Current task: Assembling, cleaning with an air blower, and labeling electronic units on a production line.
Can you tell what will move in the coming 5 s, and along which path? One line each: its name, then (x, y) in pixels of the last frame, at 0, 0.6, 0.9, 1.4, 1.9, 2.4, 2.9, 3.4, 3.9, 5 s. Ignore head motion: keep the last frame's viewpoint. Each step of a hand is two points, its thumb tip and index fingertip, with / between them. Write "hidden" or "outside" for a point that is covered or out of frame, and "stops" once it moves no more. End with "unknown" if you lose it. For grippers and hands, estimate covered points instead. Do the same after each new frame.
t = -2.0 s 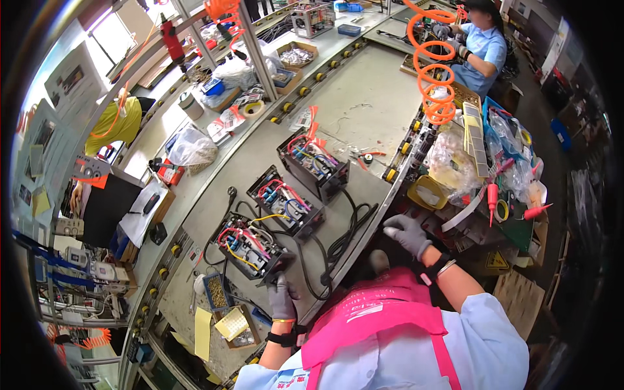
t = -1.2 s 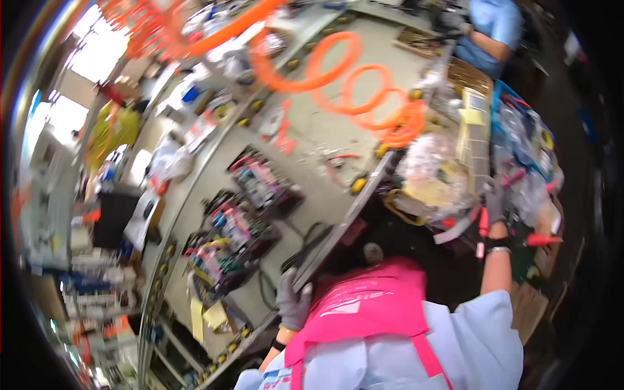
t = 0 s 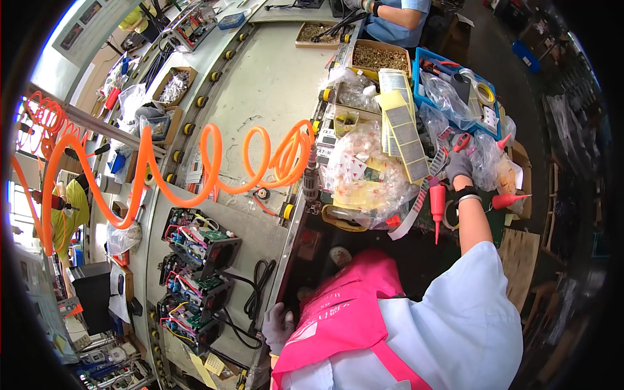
barcode label strip: (421, 198) (422, 192) (422, 192) (435, 144) (249, 315) (233, 339) (243, 355) (247, 355) (246, 354) (262, 349)
left hand: (291, 313)/(281, 305) (292, 313)/(283, 306) (295, 318)/(285, 311) (291, 311)/(283, 300) (204, 347)/(209, 330) outside/(180, 373) (207, 389)/(198, 378) (233, 382)/(208, 372) (236, 381)/(220, 373) (257, 370)/(244, 365)
right hand: (450, 162)/(451, 159) (439, 149)/(446, 144) (442, 152)/(445, 150) (442, 152)/(435, 135) (253, 360)/(225, 354) (260, 375)/(248, 365) (220, 375)/(230, 376) (208, 367)/(220, 371) (230, 376)/(221, 372) (212, 339)/(210, 338)

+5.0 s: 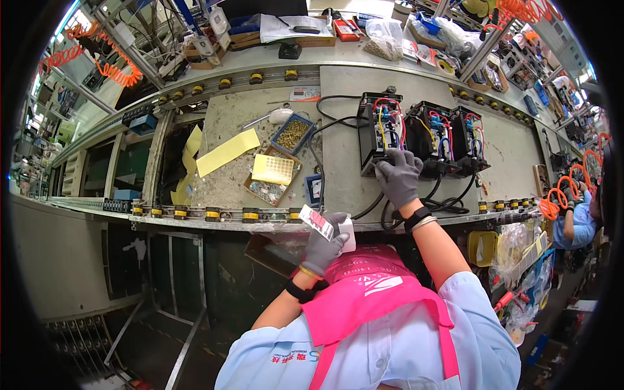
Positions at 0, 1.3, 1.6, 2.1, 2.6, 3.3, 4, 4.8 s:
barcode label strip: (320, 223) (321, 228) (334, 221) (358, 214) (360, 212) (361, 210) (352, 210) (354, 209)
left hand: (346, 237)/(343, 217) (347, 240)/(343, 221) (362, 236)/(361, 210) (382, 229)/(385, 213) (381, 229)/(382, 216) (379, 227)/(381, 211) (373, 230)/(375, 208) (373, 228)/(377, 207)
right hand: (378, 170)/(381, 168) (379, 166)/(385, 165) (384, 219)/(383, 206) (393, 228)/(395, 220) (399, 232)/(398, 226) (395, 226)/(394, 219) (427, 177)/(430, 173) (426, 174)/(430, 173)

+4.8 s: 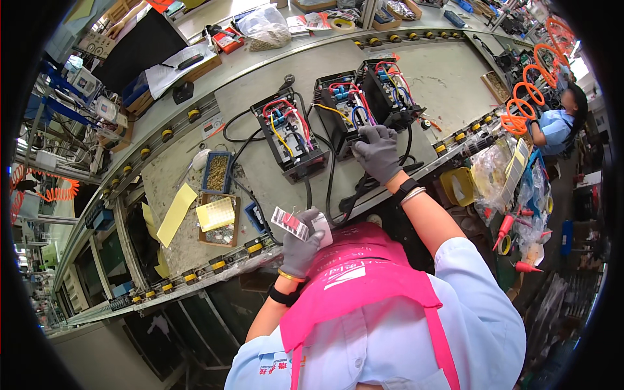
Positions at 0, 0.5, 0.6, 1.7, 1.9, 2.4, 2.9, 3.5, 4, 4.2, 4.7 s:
barcode label strip: (293, 225) (294, 225) (295, 226) (356, 187) (359, 182) (348, 189) (338, 200) (338, 203) (337, 205) stops
left hand: (320, 234)/(315, 212) (323, 234)/(315, 213) (325, 235)/(317, 213) (382, 200)/(376, 185) (386, 195)/(379, 180) (377, 201)/(370, 181) (367, 213)/(363, 194) unknown
right hand: (356, 152)/(359, 149) (352, 149)/(359, 149) (352, 151)/(360, 150) (400, 194)/(396, 188) (405, 190)/(403, 186) (406, 136)/(407, 130) (393, 128)/(396, 125) (393, 127)/(396, 125) stops

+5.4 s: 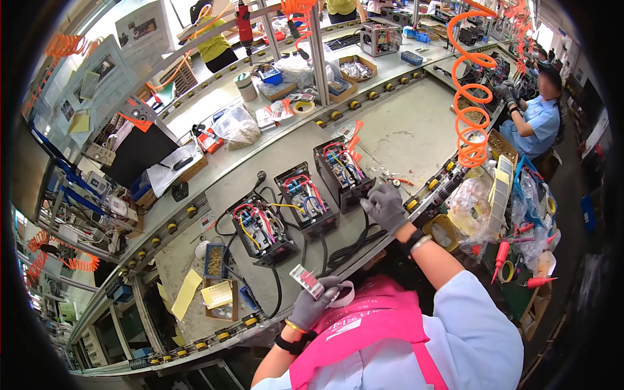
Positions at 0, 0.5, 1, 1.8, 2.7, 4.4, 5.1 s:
barcode label strip: (310, 283) (390, 265) (464, 244) (483, 257) stops
pneumatic screwdriver with orange coiled hose: (448, 187) (448, 187) (448, 187) (448, 187) (448, 187) (458, 190) (393, 223)
black electronic unit with wires: (261, 228) (261, 228) (261, 228) (260, 233) (268, 240) (274, 228) (274, 228)
black electronic unit with wires: (343, 172) (343, 172) (343, 172) (343, 172) (333, 162) stops
left hand: (335, 292)/(336, 281) (410, 281)/(410, 275) (423, 267)/(425, 249) (245, 264)/(250, 262) (278, 272)/(278, 263) (326, 255)/(329, 250) (351, 215)/(358, 215)
right hand: (363, 202)/(371, 201) (400, 267)/(398, 257) (511, 215)/(514, 212) (349, 182)/(360, 185) (353, 169)/(374, 153) (461, 166)/(459, 164) (407, 234)/(403, 219)

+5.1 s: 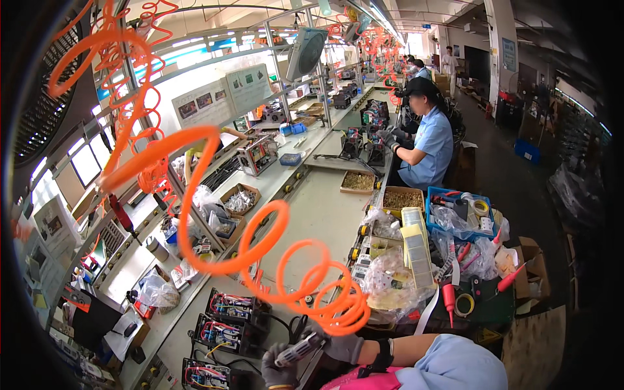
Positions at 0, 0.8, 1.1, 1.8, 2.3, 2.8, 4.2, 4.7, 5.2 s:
pneumatic screwdriver with orange coiled hose: (300, 349) (300, 379) (293, 386) outside outside outside outside outside outside
left hand: (269, 351)/(275, 349) (276, 375)/(279, 373) outside outside outside outside outside outside outside
right hand: (319, 352)/(311, 340) outside/(291, 376) outside/(284, 386) outside outside outside outside outside outside

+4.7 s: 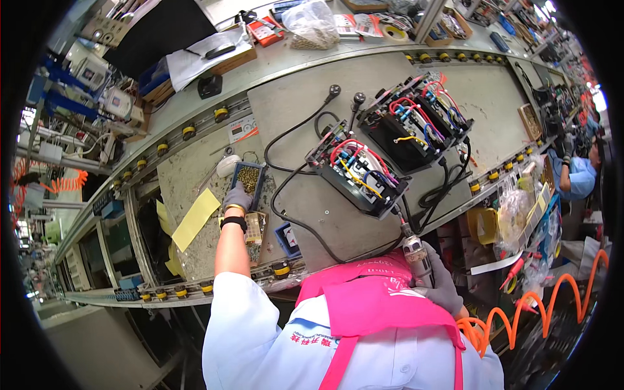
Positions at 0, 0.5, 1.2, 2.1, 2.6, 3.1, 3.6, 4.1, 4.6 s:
pneumatic screwdriver with orange coiled hose: (415, 255) (419, 263) (417, 258) (416, 272) (428, 268) (433, 269) (432, 271) (429, 267) (413, 246)
left hand: (250, 195)/(240, 185) (237, 189)/(237, 191) (327, 230)/(328, 223) (362, 234)/(360, 234) (379, 223)/(376, 223) (391, 221)/(393, 230) (393, 221)/(394, 233) (391, 228)/(393, 231) (369, 222)/(370, 205)
right hand: (412, 292)/(422, 244) (414, 296)/(424, 247) (415, 293)/(422, 243) (418, 300)/(422, 253) (428, 298)/(430, 250) (436, 299)/(439, 247) (436, 301)/(437, 248) (435, 297)/(432, 247) (416, 274)/(417, 226)

